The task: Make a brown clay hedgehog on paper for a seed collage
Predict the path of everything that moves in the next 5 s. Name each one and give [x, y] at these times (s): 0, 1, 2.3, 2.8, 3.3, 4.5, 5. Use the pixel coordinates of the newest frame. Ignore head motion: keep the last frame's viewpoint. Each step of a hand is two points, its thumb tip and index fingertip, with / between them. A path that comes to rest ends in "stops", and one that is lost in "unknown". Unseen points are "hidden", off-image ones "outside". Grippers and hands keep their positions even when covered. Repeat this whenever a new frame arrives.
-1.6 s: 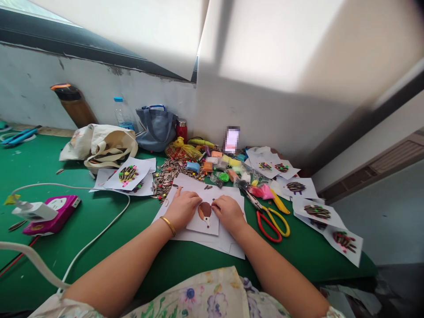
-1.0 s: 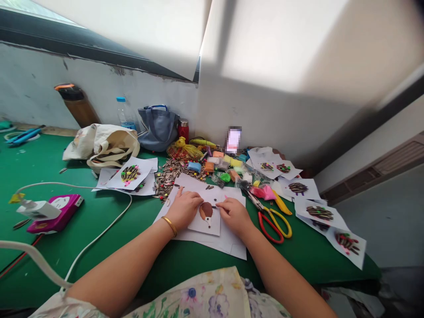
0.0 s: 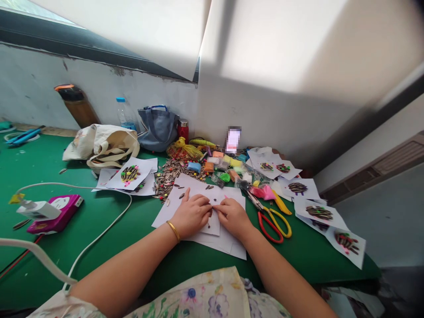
left hand: [210, 212]/[214, 211] [207, 208]/[212, 207] [202, 206]/[206, 206] stops

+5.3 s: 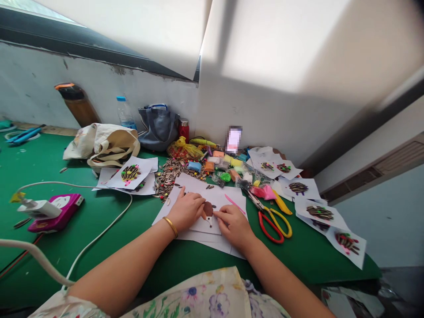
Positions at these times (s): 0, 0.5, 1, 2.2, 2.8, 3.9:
left hand: [203, 206]/[206, 206] [203, 206]/[206, 206] [205, 208]/[209, 210] [215, 219]/[218, 208] [204, 204]/[206, 206] [204, 204]/[207, 207]
right hand: [220, 219]/[211, 214] [223, 216]/[213, 211] [224, 219]/[216, 214] [221, 217]/[216, 209] [220, 217]/[213, 204] [232, 202]/[234, 201]

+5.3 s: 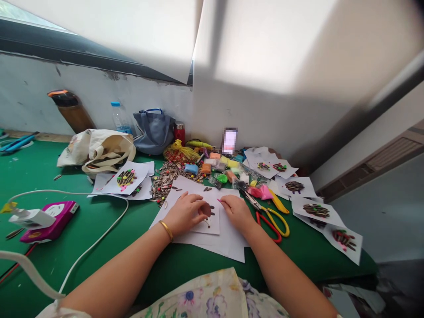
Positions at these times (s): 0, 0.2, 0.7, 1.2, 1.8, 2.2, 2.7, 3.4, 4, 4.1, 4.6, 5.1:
pink clay sculpting tool: [222, 201] [222, 205] [220, 208] [221, 208] [222, 208] [221, 214] [220, 215] [228, 199] hidden hidden hidden hidden
left hand: [206, 217]/[208, 210] [204, 223]/[204, 206] [204, 227]/[205, 207] [204, 226]/[205, 207] [204, 226]/[205, 207] [204, 226]/[205, 207] [204, 226]/[205, 208] [204, 226]/[205, 208] [202, 227]/[207, 204] [201, 225]/[206, 203] [204, 216]/[201, 208] [205, 225]/[202, 213]
right hand: [223, 202]/[220, 203] [225, 204]/[219, 205] [220, 207]/[219, 209] [222, 206]/[220, 208] [223, 206]/[222, 208] [221, 213]/[220, 216] [221, 212]/[220, 215] [235, 204]/[227, 197] [221, 198]/[220, 199] [221, 199]/[220, 200] [221, 200]/[217, 197] [219, 200]/[219, 196]

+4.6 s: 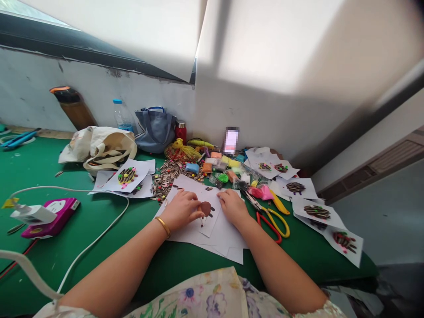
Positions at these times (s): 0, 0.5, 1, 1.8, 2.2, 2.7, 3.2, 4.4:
left hand: [204, 215]/[202, 208] [205, 224]/[202, 212] [206, 225]/[200, 214] [203, 232]/[207, 205] stops
right hand: [222, 199]/[217, 196] [220, 199]/[220, 195] [221, 200]/[221, 201] [222, 209]/[214, 208] [221, 212]/[212, 209] [224, 215]/[214, 202] [223, 216]/[213, 203] [220, 222]/[207, 212]

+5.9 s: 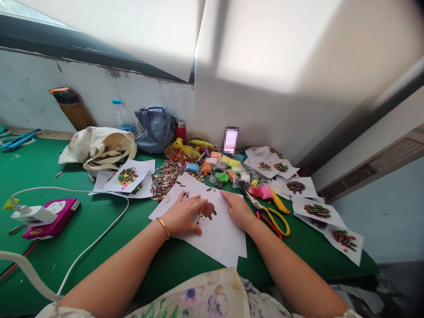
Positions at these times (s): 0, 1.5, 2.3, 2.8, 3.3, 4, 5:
pink clay sculpting tool: hidden [228, 195] [215, 224] [213, 226] [213, 225] [212, 221] [213, 225]
left hand: [202, 234]/[209, 203] [203, 234]/[209, 207] [210, 229]/[209, 203] [208, 232]/[210, 204] stops
right hand: [230, 204]/[220, 192] [235, 199]/[233, 199] [218, 228]/[213, 221] [216, 228]/[209, 222] stops

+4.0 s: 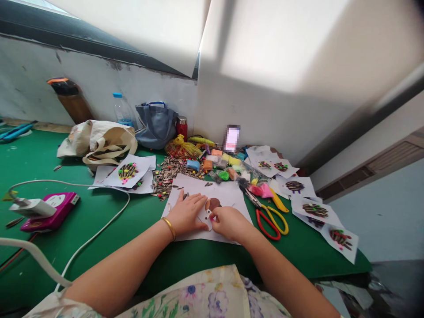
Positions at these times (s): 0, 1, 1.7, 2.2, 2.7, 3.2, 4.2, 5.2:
pink clay sculpting tool: [213, 218] [214, 222] [214, 222] [214, 222] [214, 222] [215, 222] [232, 193] hidden
left hand: [208, 229]/[210, 201] [208, 229]/[210, 200] [208, 229]/[210, 200] [208, 228]/[210, 200] [208, 229]/[211, 200] [208, 229]/[211, 200] [208, 228]/[212, 209] [190, 190]/[187, 195]
right hand: [213, 224]/[210, 222] [215, 225]/[210, 220] [216, 225]/[210, 220] [215, 224]/[210, 220] [216, 225]/[211, 220] [216, 224]/[211, 220] [236, 193]/[231, 190] [226, 200]/[219, 195]

